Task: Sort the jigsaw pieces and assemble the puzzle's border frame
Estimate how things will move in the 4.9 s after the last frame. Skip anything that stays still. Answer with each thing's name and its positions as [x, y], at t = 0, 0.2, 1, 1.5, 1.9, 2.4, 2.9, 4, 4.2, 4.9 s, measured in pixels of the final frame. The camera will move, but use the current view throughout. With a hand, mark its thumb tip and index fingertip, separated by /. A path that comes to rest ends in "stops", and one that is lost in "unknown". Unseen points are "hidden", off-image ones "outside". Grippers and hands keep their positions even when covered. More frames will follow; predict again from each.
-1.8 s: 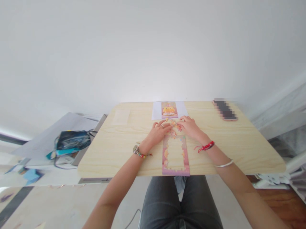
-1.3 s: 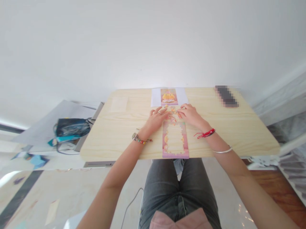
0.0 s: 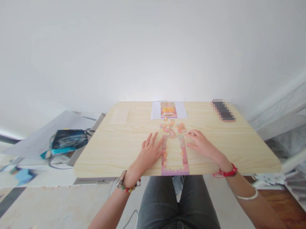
pink patterned jigsaw piece: hidden hidden hidden hidden hidden [171, 128] [173, 133] [173, 137] stops
left hand: [163, 150]/[164, 138] [162, 144]/[164, 133] [163, 137]/[169, 133] [165, 138]/[169, 133] [164, 133]/[167, 132] [168, 130]/[168, 132] [169, 137]/[169, 138] [170, 139]/[171, 140] [168, 136]/[169, 138] [157, 138]/[159, 139]
right hand: [186, 143]/[182, 137] [181, 125]/[180, 128] [171, 134]/[174, 134] [172, 134]/[175, 134] [175, 129]/[175, 131] [173, 131]/[173, 133] [176, 137]/[177, 139] [175, 138]/[176, 141] [181, 130]/[180, 133] [178, 123]/[180, 125]

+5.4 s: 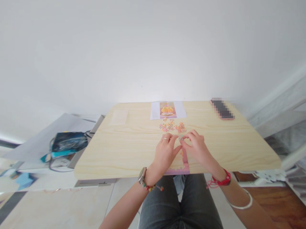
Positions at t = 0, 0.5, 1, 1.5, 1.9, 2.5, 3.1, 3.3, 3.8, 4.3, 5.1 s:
blue-gray jigsaw piece: [182, 139] [180, 137] [176, 137] [177, 138] stops
left hand: [180, 145]/[178, 138] [165, 143]/[166, 139] [171, 139]/[172, 136] [175, 140]/[175, 142] [175, 140]/[175, 139] [175, 139]/[175, 142] [159, 133]/[160, 130] [159, 132]/[161, 127] [162, 131]/[164, 131] [162, 131]/[163, 133] [161, 131]/[163, 127]
right hand: [181, 141]/[182, 140] [181, 138]/[179, 136] [178, 136]/[178, 135] [180, 140]/[179, 141] [180, 141]/[179, 143] [180, 143]/[180, 145] [185, 141]/[183, 141] [186, 135]/[181, 132] [185, 132]/[183, 133] [185, 129]/[187, 130] [183, 128]/[183, 128]

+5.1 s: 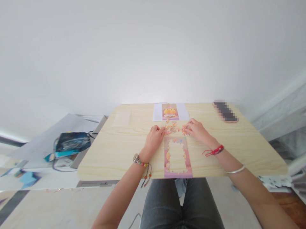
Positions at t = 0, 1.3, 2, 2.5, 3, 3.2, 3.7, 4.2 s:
left hand: [164, 132]/[165, 129] [160, 134]/[165, 131] [157, 132]/[162, 129] [159, 133]/[165, 130] [160, 135]/[168, 132] [161, 135]/[168, 134] [159, 135]/[168, 129] [161, 135]/[169, 134]
right hand: [186, 129]/[185, 130] [184, 124]/[184, 126] [171, 126]/[169, 128] [173, 127]/[172, 129] [173, 132]/[175, 133] [177, 129]/[177, 129] [184, 124]/[184, 125] [185, 131]/[185, 131]

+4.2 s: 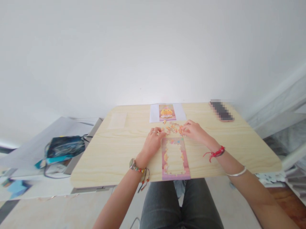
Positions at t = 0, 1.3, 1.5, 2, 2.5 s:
right hand: [183, 132]/[182, 132] [169, 129]/[170, 130] [168, 128]/[169, 129] [174, 126]/[173, 127] [170, 129]/[172, 129]

